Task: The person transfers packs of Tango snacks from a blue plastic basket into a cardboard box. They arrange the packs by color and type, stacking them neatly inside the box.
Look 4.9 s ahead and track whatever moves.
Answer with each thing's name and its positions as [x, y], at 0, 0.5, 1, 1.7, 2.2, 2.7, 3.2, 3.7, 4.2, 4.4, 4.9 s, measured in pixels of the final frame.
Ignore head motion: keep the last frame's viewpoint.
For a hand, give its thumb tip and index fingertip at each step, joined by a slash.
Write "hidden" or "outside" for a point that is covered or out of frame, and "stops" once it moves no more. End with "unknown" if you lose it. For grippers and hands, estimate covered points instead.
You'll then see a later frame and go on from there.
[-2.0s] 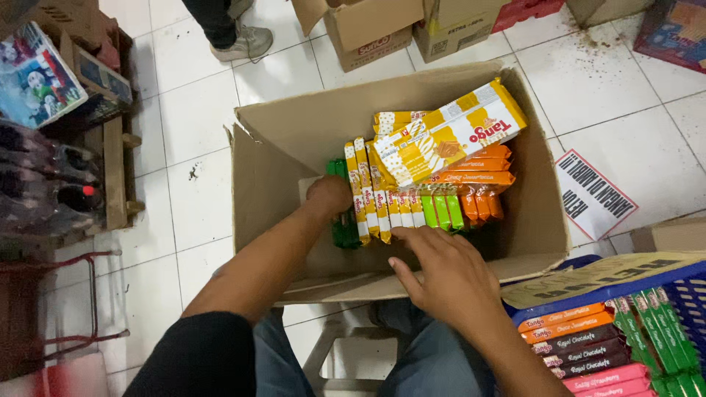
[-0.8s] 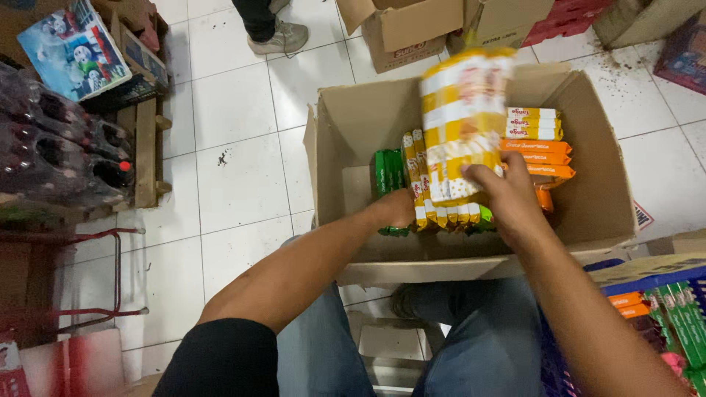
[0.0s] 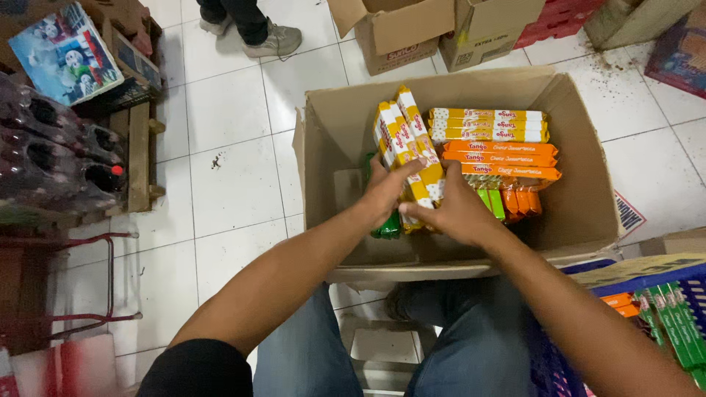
bundle of yellow Tango packs: [408, 149] [375, 181] [387, 187] [389, 174] [390, 174] [386, 170] [343, 147] stops
bundle of orange Tango packs: [501, 161] [501, 161] [505, 166] [502, 160] [507, 162] [504, 161] [497, 163] [468, 177] [355, 146] [322, 149] [327, 181]
left hand: [431, 160]/[388, 158] [403, 177]/[363, 178] [398, 193]/[379, 193] [425, 212]/[383, 160] [410, 233]/[407, 171] [408, 229]/[405, 178] [277, 162]/[273, 147] [308, 184]/[326, 185] [302, 168]/[311, 176] stops
right hand: [405, 207]/[436, 174] [412, 177]/[405, 176] [481, 185]/[476, 162] [476, 182]/[479, 161] [477, 183]/[478, 163] [483, 192]/[480, 157] [494, 191]/[487, 149] [465, 194]/[481, 151] [357, 157]/[389, 125] [365, 173]/[354, 138] [348, 193]/[323, 202]

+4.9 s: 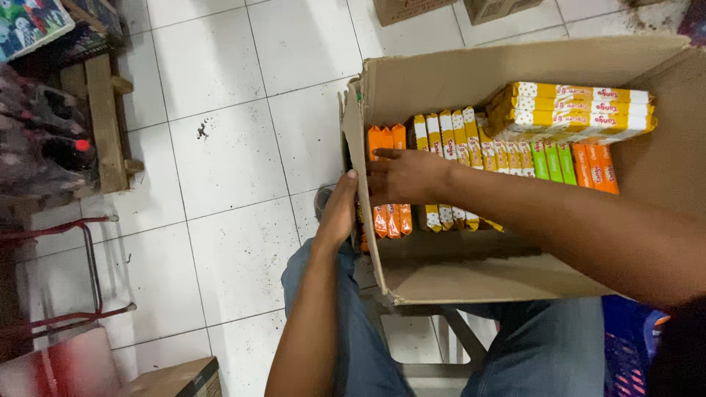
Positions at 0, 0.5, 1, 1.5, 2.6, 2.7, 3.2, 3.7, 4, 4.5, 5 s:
bundle of orange Tango packs: [388, 182] [389, 181] [398, 179] [402, 183] [419, 220] [419, 220] hidden hidden hidden hidden hidden
bundle of yellow Tango packs: [574, 112] [574, 112] [574, 112] [574, 112] [454, 173] [419, 183] [399, 173] [401, 161] [400, 161] [398, 159] [404, 162]
left hand: [361, 164]/[356, 168] [362, 166]/[361, 168] [365, 163]/[367, 166] [365, 166]/[371, 169] [366, 170]/[359, 174] [365, 171]/[357, 174] [362, 173]/[356, 172] [365, 168]/[359, 167] [368, 167]/[357, 170] [366, 169]/[357, 172] [375, 169]/[362, 172]
right hand: [402, 190]/[373, 203] [389, 201]/[375, 203] [388, 207]/[382, 205] [389, 207]/[379, 199] [447, 179]/[472, 114] [403, 182]/[424, 126] [385, 179]/[387, 163] [398, 226]/[398, 229] [406, 228]/[401, 230] [417, 241]/[398, 242] [424, 258]/[418, 234]

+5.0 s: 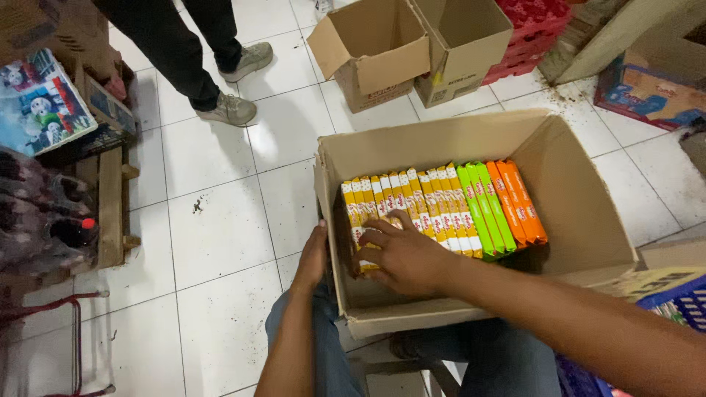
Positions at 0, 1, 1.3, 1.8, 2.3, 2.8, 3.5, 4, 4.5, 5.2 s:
bundle of yellow Tango packs: [359, 212] [365, 227] stops
bundle of orange Tango packs: hidden [645, 356] [645, 356] [642, 339] outside outside [529, 179] [497, 176] [501, 187] [501, 187]
bundle of dark brown Tango packs: hidden [662, 385] [662, 385] [662, 385] [662, 385] [662, 385] [662, 385] [662, 385] [662, 385] [638, 377]
left hand: [328, 215]/[325, 223] [271, 225]/[266, 254] outside/[511, 389] outside outside outside [518, 195]/[524, 183] [497, 216]/[506, 177] [644, 293]/[637, 258] outside

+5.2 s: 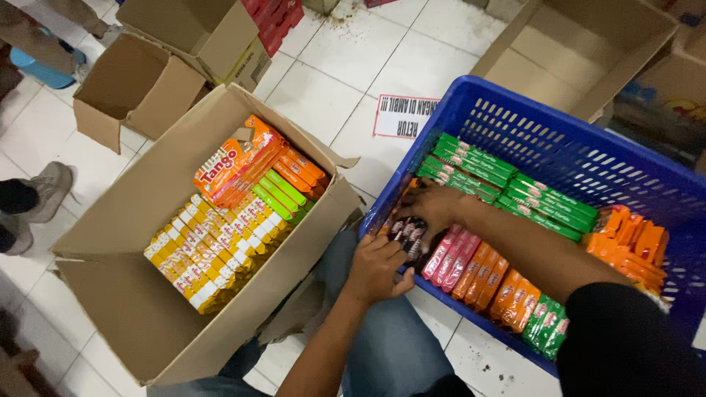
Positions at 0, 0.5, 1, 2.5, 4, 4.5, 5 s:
bundle of dark brown Tango packs: [409, 234] [432, 199] [283, 229] [230, 170] stops
bundle of pink Tango packs: [451, 256] [451, 256] [451, 256] [451, 256] [444, 193] [209, 127] [205, 132]
left hand: [415, 275]/[403, 270] [404, 273]/[392, 252] [291, 325]/[215, 236] [371, 229]/[366, 204] [430, 271]/[393, 182] [222, 194]/[169, 130] [213, 179]/[176, 128]
right hand: [423, 258]/[398, 224] [458, 220]/[431, 184] [295, 261]/[287, 274] [391, 227]/[393, 199] [442, 238]/[426, 236] [353, 269]/[352, 232] [354, 266]/[352, 226]

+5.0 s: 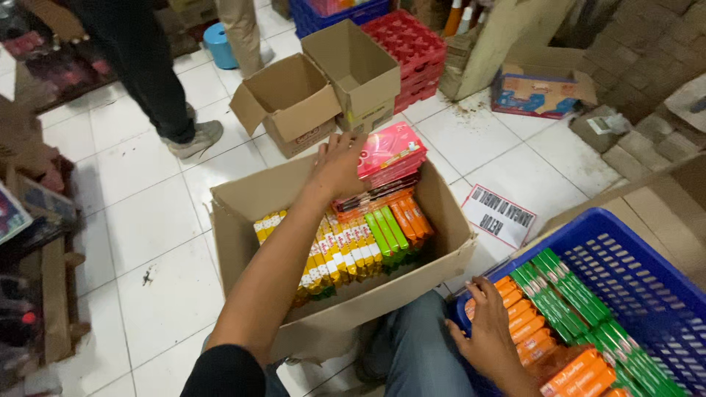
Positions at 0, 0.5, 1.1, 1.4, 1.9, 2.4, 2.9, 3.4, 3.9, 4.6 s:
bundle of orange Tango packs: [579, 376] [579, 376] [591, 387] [599, 366] [529, 274] [315, 237] [297, 219] [314, 221] [293, 230] [293, 230]
left hand: [373, 192]/[368, 143] [547, 355]/[560, 328] outside outside/[572, 395] [499, 344]/[481, 256] [296, 286]/[288, 225] [266, 250]/[272, 207] [292, 243]/[290, 214] outside/[497, 388] outside
right hand: [447, 324]/[468, 287] [525, 378]/[544, 348] outside/[542, 387] [578, 394]/[558, 353] [495, 312]/[494, 299] [361, 288]/[348, 260] [425, 335]/[422, 315] outside/[539, 382] outside outside/[565, 396]

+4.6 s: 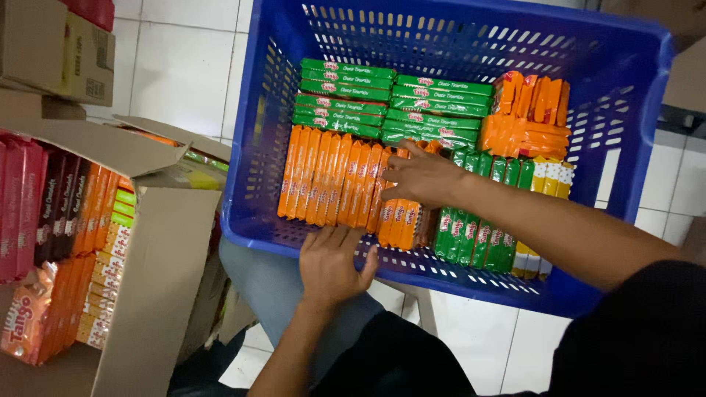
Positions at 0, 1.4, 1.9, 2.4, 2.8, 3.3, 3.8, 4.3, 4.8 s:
bundle of orange Tango packs: [407, 198] outside outside [8, 334] stops
bundle of green Tango packs: [463, 215] [463, 215] [463, 215] [454, 229] [444, 212] [399, 191] outside outside outside
left hand: [376, 253]/[364, 235] outside outside [377, 288]/[371, 267] [400, 267]/[386, 247] [397, 265]/[364, 207] outside/[79, 378] outside outside
right hand: [415, 196]/[383, 203] [285, 262]/[259, 218] [277, 266]/[257, 228] [435, 232]/[415, 223] [462, 221]/[418, 214] [439, 197]/[385, 175] [178, 369]/[68, 335] [204, 280]/[177, 239] [262, 258]/[240, 225]

